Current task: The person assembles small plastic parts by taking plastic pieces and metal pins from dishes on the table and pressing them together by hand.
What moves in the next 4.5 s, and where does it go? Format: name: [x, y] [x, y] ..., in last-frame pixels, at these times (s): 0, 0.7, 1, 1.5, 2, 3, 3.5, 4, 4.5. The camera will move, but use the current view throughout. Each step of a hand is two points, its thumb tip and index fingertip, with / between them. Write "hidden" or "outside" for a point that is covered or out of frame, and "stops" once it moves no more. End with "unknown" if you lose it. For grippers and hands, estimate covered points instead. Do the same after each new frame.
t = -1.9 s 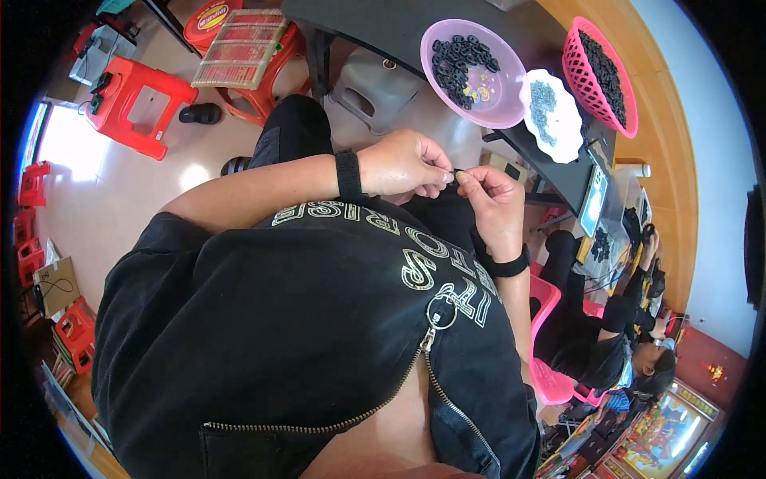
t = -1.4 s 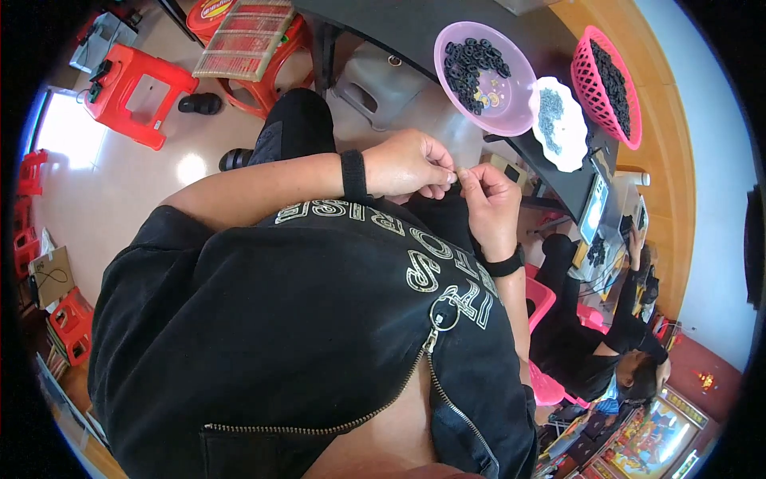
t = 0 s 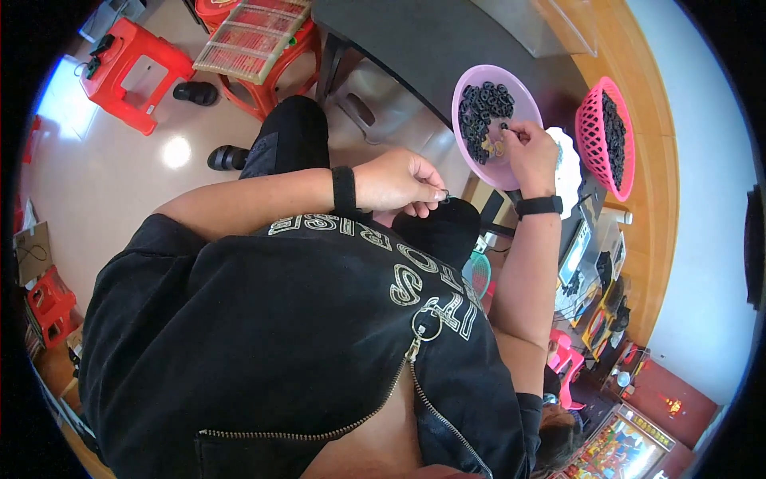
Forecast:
small black plastic insert: [445, 198] [463, 192] [465, 197] [466, 220] [465, 226] [466, 206] [464, 201] [454, 203] [464, 214]
black oval plastic ring: [504, 126] [513, 190] [476, 207] [481, 225] [484, 228] [472, 202] [471, 199] [461, 202] [469, 213]
left hand: [441, 194]/[440, 199] [459, 190]/[456, 197] [462, 193]/[460, 199] [463, 212]/[461, 219] [462, 218]/[459, 224] [463, 198]/[461, 209] [460, 193]/[460, 199] [459, 193]/[457, 199] [463, 206]/[457, 213]
right hand: [511, 132]/[516, 130] [523, 196]/[520, 179] [482, 213]/[480, 201] [490, 224]/[487, 214] [485, 232]/[488, 219] [470, 211]/[476, 194] [457, 209]/[474, 186] [452, 212]/[466, 191] [456, 219]/[472, 197]

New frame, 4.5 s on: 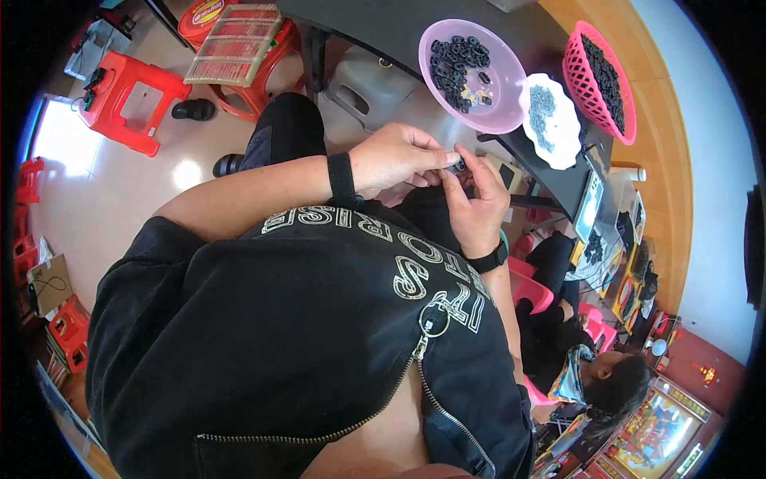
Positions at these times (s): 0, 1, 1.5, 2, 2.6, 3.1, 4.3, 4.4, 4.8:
left hand: [451, 157]/[448, 167] [447, 171]/[445, 177] [440, 166]/[450, 154] [442, 166]/[455, 150] [437, 161]/[451, 148] [445, 163]/[454, 152] [448, 161]/[449, 166] stops
right hand: [447, 174]/[459, 147] [465, 169]/[463, 164] [462, 166]/[457, 157] [461, 166]/[456, 155] [440, 175]/[452, 152] [445, 175]/[458, 153] [442, 179]/[458, 161] stops

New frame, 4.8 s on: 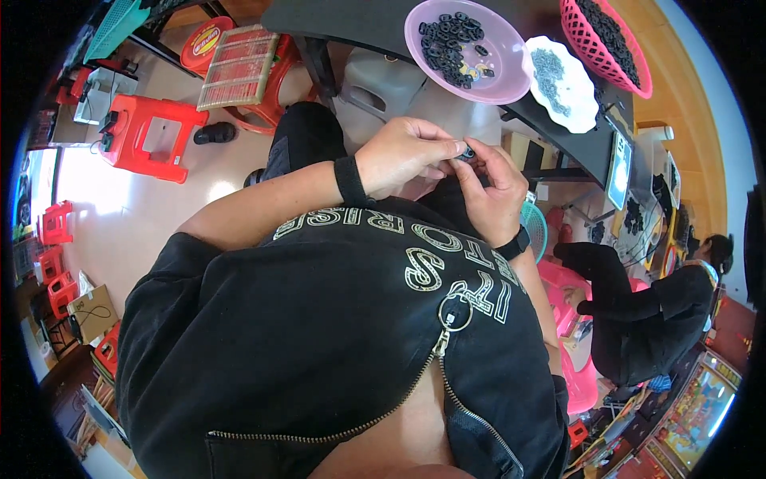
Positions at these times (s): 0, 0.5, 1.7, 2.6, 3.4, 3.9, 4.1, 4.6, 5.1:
black oval plastic piece: [481, 50] [481, 50] [481, 50] [484, 54] [438, 125] [432, 123] [434, 120] hidden hidden
small black plastic insert: [488, 73] [488, 73] [488, 73] hidden hidden hidden [495, 81] [475, 94] [449, 112]
left hand: [458, 144]/[462, 152] [457, 149]/[459, 156] [431, 132]/[450, 129] [423, 128]/[441, 130] [445, 127]/[449, 136] [431, 124]/[439, 126] [432, 121]/[440, 123] [438, 69]/[453, 58] [445, 117]/[453, 117]
right hand: [458, 161]/[469, 140] [459, 164]/[468, 146] [616, 84]/[614, 76] [491, 63]/[493, 53] [495, 85]/[491, 79] [493, 77]/[496, 77] [509, 71]/[509, 71] [504, 83]/[504, 81] [456, 114]/[458, 111]

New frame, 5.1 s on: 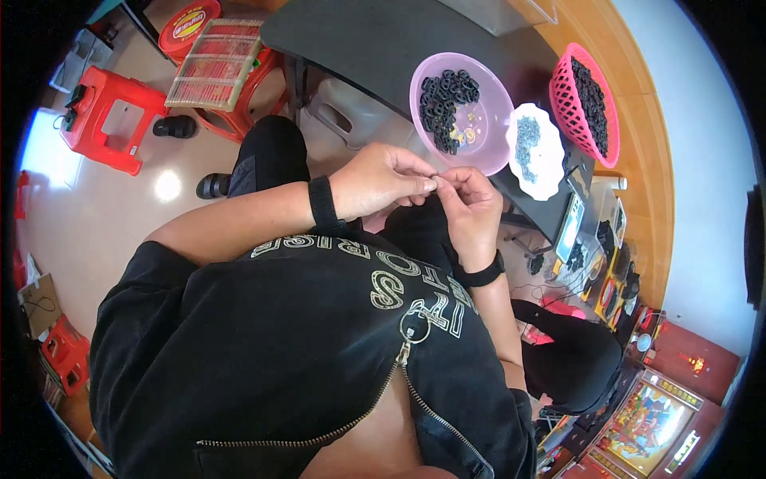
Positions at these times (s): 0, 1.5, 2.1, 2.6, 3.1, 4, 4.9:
small black plastic insert: [434, 177] [427, 192] [459, 220] [453, 225] [445, 224] [438, 209] [406, 159]
tiny metal pin: hidden [460, 195] [461, 215] [456, 218] [448, 217] hidden hidden
left hand: [429, 181]/[434, 178] [422, 186]/[422, 190] [448, 210]/[447, 213] [446, 217]/[443, 218] [439, 218]/[437, 219] [433, 204]/[433, 208] [402, 155]/[405, 157]
right hand: [439, 178]/[442, 176] [468, 191]/[470, 186] [468, 218]/[468, 212] [459, 219]/[458, 219] [453, 218]/[451, 218] [442, 200]/[443, 215] [441, 109]/[442, 96]

